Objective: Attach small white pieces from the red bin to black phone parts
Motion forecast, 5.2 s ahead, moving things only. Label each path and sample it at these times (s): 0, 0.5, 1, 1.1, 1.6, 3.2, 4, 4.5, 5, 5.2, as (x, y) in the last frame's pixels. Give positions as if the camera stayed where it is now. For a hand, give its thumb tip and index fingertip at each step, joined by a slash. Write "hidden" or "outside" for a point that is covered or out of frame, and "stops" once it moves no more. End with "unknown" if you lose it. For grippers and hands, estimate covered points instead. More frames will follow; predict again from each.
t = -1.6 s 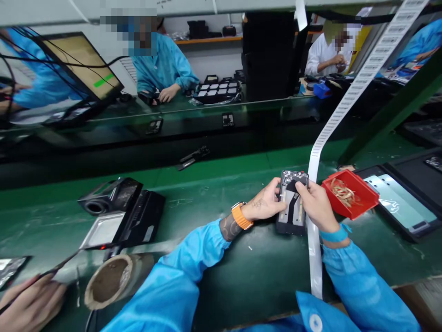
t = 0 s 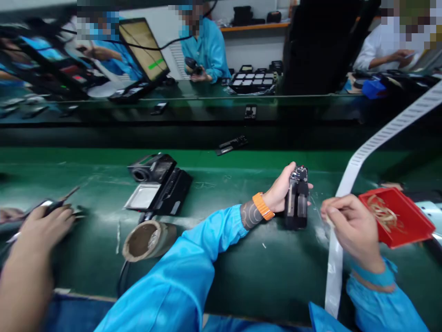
black phone frame: (297, 198) (302, 210) (298, 203) (301, 181) (323, 175) (287, 185) (310, 178) (225, 111) stops
black phone frame: (233, 145) (233, 145) (233, 145) (233, 145) (233, 145) (233, 145) (233, 145) (233, 145) (233, 145) (280, 140)
thin tan strip: hidden (300, 216) (321, 221) (392, 215) hidden hidden hidden hidden hidden hidden
left hand: (295, 163)/(309, 184) (306, 172)/(317, 201) (316, 163)/(326, 187) (324, 150)/(334, 170) (349, 147)/(366, 169) (303, 168)/(304, 176) (281, 152)/(288, 160) (288, 108)/(288, 112) (275, 120)/(272, 122) (276, 149)/(271, 140)
right hand: (327, 207)/(331, 212) (307, 206)/(302, 203) (338, 207)/(335, 214) (384, 204)/(380, 208) (404, 197)/(399, 194) (291, 213)/(296, 220) (318, 202)/(318, 199) (355, 193)/(344, 190) (321, 209)/(316, 206) (318, 208)/(314, 207)

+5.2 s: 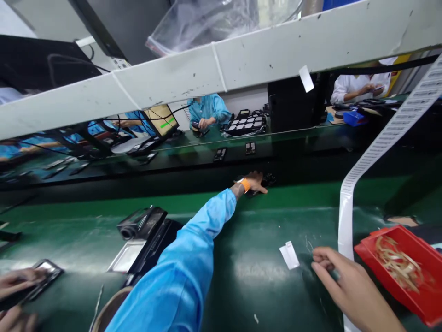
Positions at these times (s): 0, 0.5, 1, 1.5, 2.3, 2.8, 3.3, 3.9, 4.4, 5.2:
black phone frame: (261, 184) (320, 240) (312, 280) (282, 265) (272, 261) (288, 285) (327, 238) (358, 202) (318, 323) (249, 265)
thin tan strip: hidden hidden hidden hidden (295, 245) (299, 275) hidden hidden hidden hidden
small white label: hidden hidden hidden hidden hidden hidden hidden hidden (351, 249) (302, 268)
left hand: (267, 186)/(263, 176) (333, 256)/(313, 213) (324, 257)/(317, 232) (313, 229)/(312, 228) (280, 201)/(309, 228) (303, 217)/(314, 256) unknown
right hand: (313, 260)/(310, 256) (326, 242)/(344, 236) (339, 238)/(345, 232) (319, 250)/(312, 240) (316, 264)/(317, 270) (307, 257)/(302, 257) (364, 256)/(362, 262) (409, 246)/(410, 254) (351, 251)/(344, 245) (304, 264)/(307, 267)

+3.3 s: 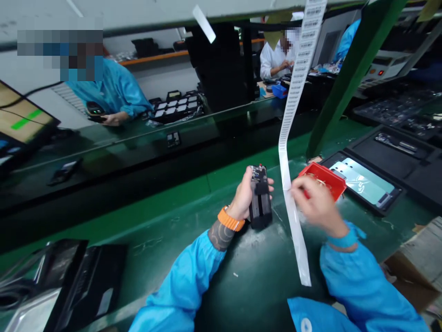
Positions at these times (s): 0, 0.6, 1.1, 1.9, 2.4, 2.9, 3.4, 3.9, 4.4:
black phone frame: (267, 182) (272, 157) (260, 211) (233, 204) (238, 203) (205, 195) (228, 218) (237, 224) (235, 224)
white backing paper piece: (250, 215) (250, 215) (250, 215) (250, 215) (250, 215) (250, 215) (255, 207) (264, 210) (257, 207)
small white label: hidden hidden (286, 187) (257, 217) (235, 242) hidden hidden hidden hidden
right hand: (293, 188)/(293, 193) (320, 174)/(320, 179) (286, 189)/(281, 186) (257, 213)/(261, 214) (235, 239)/(240, 243) (251, 206)/(255, 205) (255, 203)/(253, 201) (263, 203)/(262, 203) (263, 202)/(263, 205)

